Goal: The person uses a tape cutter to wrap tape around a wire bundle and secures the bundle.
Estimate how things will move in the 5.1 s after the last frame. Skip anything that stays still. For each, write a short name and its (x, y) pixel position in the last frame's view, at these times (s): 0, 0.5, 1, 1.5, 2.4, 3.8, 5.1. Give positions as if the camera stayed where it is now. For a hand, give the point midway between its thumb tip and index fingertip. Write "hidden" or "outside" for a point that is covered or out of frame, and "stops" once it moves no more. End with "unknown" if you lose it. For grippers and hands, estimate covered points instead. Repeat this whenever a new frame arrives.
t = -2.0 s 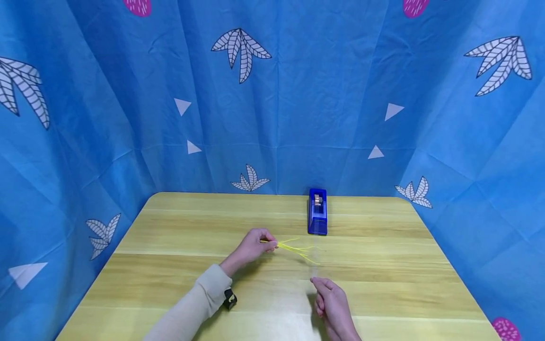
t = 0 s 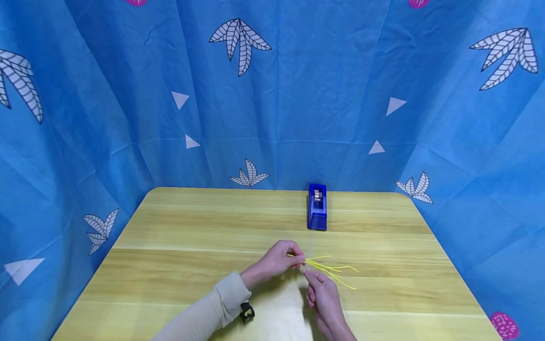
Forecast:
right hand: (303, 270) (304, 271) (304, 271) (304, 271) (306, 271) (310, 270) (319, 271)

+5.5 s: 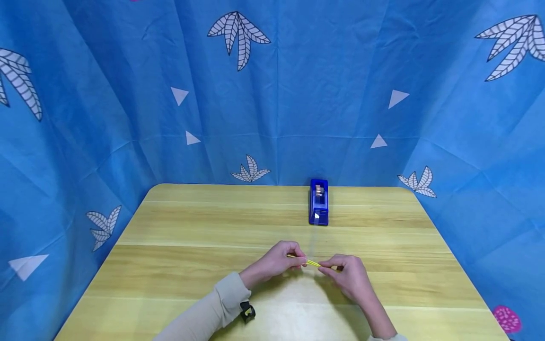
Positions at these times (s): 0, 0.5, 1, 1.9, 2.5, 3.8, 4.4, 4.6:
left hand: (307, 260) (306, 259) (303, 261) (303, 257) (304, 256) (304, 254) stops

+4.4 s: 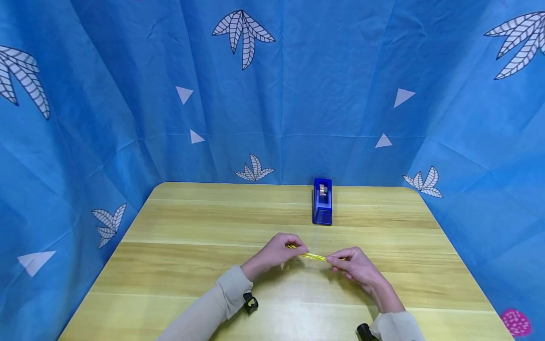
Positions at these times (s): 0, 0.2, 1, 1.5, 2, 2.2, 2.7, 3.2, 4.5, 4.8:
yellow wire bundle: (317, 257) (316, 256) (317, 256) (317, 255) (317, 254) (317, 254) (316, 252) (317, 251) (316, 245) (316, 244)
left hand: (309, 250) (307, 249) (306, 248) (307, 248) (308, 246) (307, 243) (306, 245) (305, 242) (304, 238) (305, 237)
right hand: (327, 259) (328, 259) (328, 250) (328, 257) (328, 256) (328, 255) (327, 253) (328, 248) (328, 249) (330, 242)

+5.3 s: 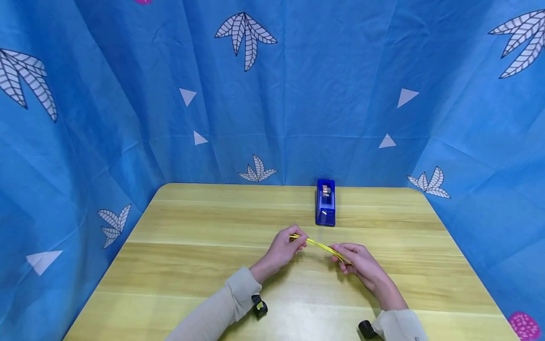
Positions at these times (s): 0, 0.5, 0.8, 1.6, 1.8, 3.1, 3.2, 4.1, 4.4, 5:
right hand: (331, 248) (333, 247) (331, 246) (334, 239) (331, 247) (332, 240) (333, 238) (333, 241) (334, 240) (336, 232)

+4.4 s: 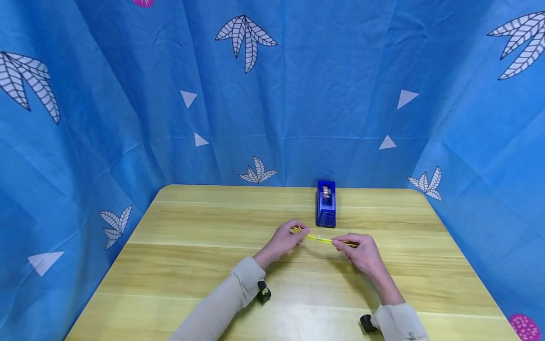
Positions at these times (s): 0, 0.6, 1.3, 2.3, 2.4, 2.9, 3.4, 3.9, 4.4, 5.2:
right hand: (334, 241) (336, 233) (333, 243) (331, 240) (331, 241) (335, 231) (336, 233) (334, 240) (334, 237) (344, 227)

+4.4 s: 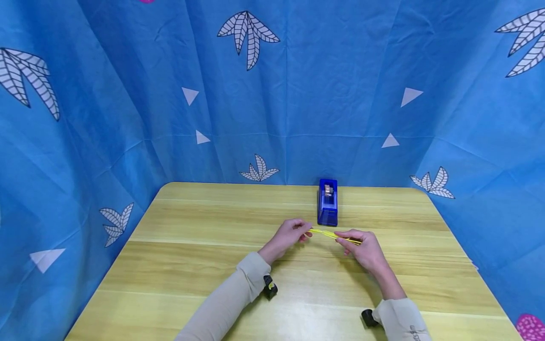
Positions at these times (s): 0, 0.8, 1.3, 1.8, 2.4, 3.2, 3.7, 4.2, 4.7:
right hand: (336, 235) (346, 225) (341, 238) (342, 232) (342, 231) (342, 232) (342, 230) (341, 231) (345, 223)

